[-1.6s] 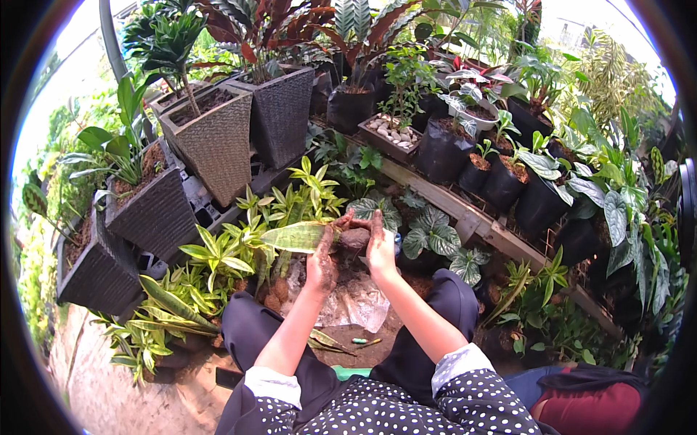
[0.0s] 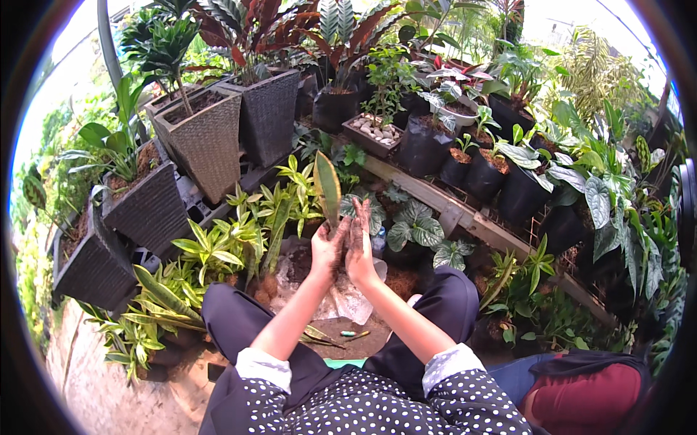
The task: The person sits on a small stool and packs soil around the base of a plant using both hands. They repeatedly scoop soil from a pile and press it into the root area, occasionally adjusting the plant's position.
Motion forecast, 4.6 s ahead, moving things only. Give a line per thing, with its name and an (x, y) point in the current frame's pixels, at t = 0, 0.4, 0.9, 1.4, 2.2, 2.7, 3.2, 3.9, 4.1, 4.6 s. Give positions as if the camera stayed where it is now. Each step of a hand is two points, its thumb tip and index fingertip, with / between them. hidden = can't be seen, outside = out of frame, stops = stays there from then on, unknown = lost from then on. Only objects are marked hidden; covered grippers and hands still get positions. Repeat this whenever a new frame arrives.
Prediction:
snake plant cutting with soil ball: (331, 207) (335, 234) (320, 248) (313, 253) (306, 261) (311, 258) (304, 259) (314, 264) (318, 275) (314, 268)
left hand: (344, 221)/(345, 221) (289, 254)/(305, 240) (286, 266)/(309, 259) (306, 270)/(323, 258) (316, 265)/(324, 265) (314, 264)/(331, 255) (307, 265)/(321, 263) (325, 271)/(337, 265) (327, 269)/(334, 273) (326, 270)/(335, 274)
right hand: (361, 224)/(357, 209) (345, 238)/(324, 243) (315, 262)/(310, 259) (328, 274)/(333, 243) (321, 290)/(330, 251) (329, 279)/(329, 255) (346, 278)/(352, 247) (330, 283)/(329, 257) (351, 281)/(350, 249) (353, 267)/(348, 243)

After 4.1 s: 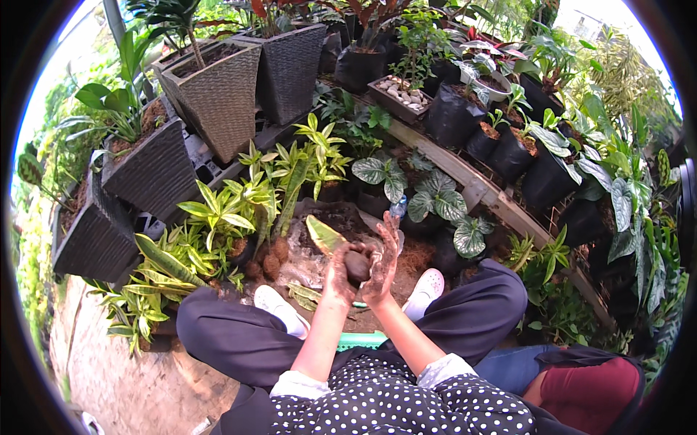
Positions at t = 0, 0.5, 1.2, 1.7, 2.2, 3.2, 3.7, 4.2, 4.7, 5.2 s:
snake plant cutting with soil ball: (338, 248) (335, 241) (338, 229) (338, 230) (353, 222) (368, 222) (346, 217) (304, 215) (298, 225) (292, 238)
left hand: (348, 242)/(355, 247) (348, 243)/(357, 248) (320, 248)/(349, 232) (327, 247)/(346, 236) (324, 238)/(348, 227) (318, 247)/(344, 234) (340, 235)/(346, 225) (315, 220)/(321, 225) (302, 227)/(309, 233) (295, 242)/(299, 247)
right hand: (381, 261)/(381, 224) (382, 245)/(377, 217) (378, 240)/(361, 228) (375, 248)/(385, 218) (371, 231)/(361, 223) (359, 234)/(353, 230) (371, 240)/(357, 223) (407, 212)/(390, 206) (370, 237)/(365, 240) (318, 243)/(318, 230)

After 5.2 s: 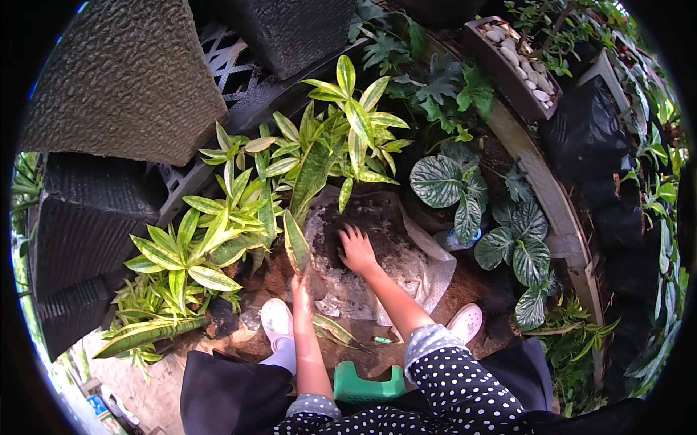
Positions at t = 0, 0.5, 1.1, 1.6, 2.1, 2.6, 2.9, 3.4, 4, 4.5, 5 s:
snake plant cutting with soil ball: (302, 256) (293, 250) (292, 249) (294, 251) (294, 251) (297, 250) (299, 251) (306, 246) (307, 278) (294, 361) (269, 400)
handful of dark soil: hidden hidden hidden hidden hidden hidden (362, 241) (372, 248) (393, 257) (394, 289) (407, 298)
left hand: (306, 265)/(311, 268) (297, 259)/(302, 260) (297, 258)/(302, 260) (300, 261)/(304, 262) (300, 260)/(305, 261) (302, 259)/(309, 260) (305, 260)/(311, 261) (312, 256)/(319, 258) (317, 290)/(332, 289) (304, 372)/(325, 363) (282, 412)/(299, 395)
right hand: (339, 250)/(340, 231) (344, 263)/(333, 253) (345, 226)/(351, 210) (337, 247)/(338, 221) (356, 268)/(348, 245) (355, 257)/(349, 242) (359, 245)/(364, 229) (376, 232)/(366, 233) (381, 261)/(385, 238) (385, 289)/(381, 267) (391, 314)/(391, 278)

